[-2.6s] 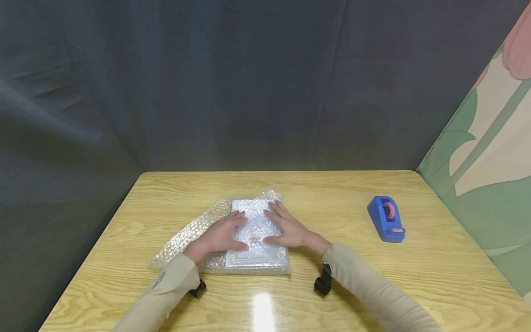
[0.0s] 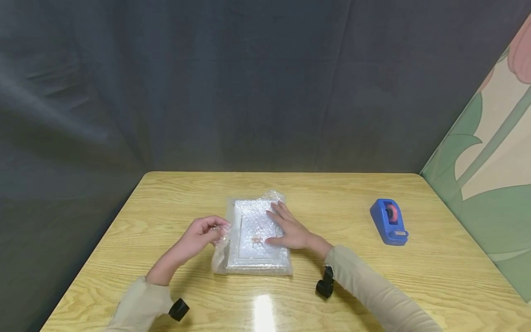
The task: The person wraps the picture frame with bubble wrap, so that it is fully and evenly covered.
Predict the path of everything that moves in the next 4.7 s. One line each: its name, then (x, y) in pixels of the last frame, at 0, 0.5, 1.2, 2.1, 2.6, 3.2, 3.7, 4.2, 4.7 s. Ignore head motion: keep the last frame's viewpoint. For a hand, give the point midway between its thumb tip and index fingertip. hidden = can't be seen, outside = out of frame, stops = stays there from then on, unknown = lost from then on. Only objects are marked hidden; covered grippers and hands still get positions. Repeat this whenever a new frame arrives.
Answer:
left hand: (232, 229) (261, 248) (272, 265) (236, 253) (249, 248) (258, 257) (242, 226) (249, 223) (256, 225)

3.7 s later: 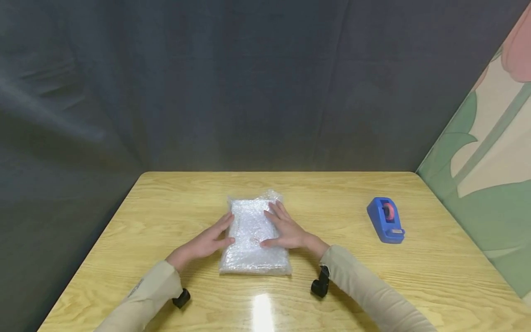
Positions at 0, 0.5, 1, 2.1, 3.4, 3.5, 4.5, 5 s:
left hand: (240, 226) (246, 222) (254, 225) (256, 221) unknown

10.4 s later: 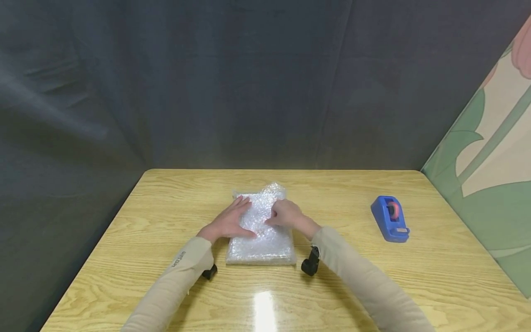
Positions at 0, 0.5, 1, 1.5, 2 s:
right hand: (276, 223) (275, 217) (266, 219) (262, 216) (266, 215)

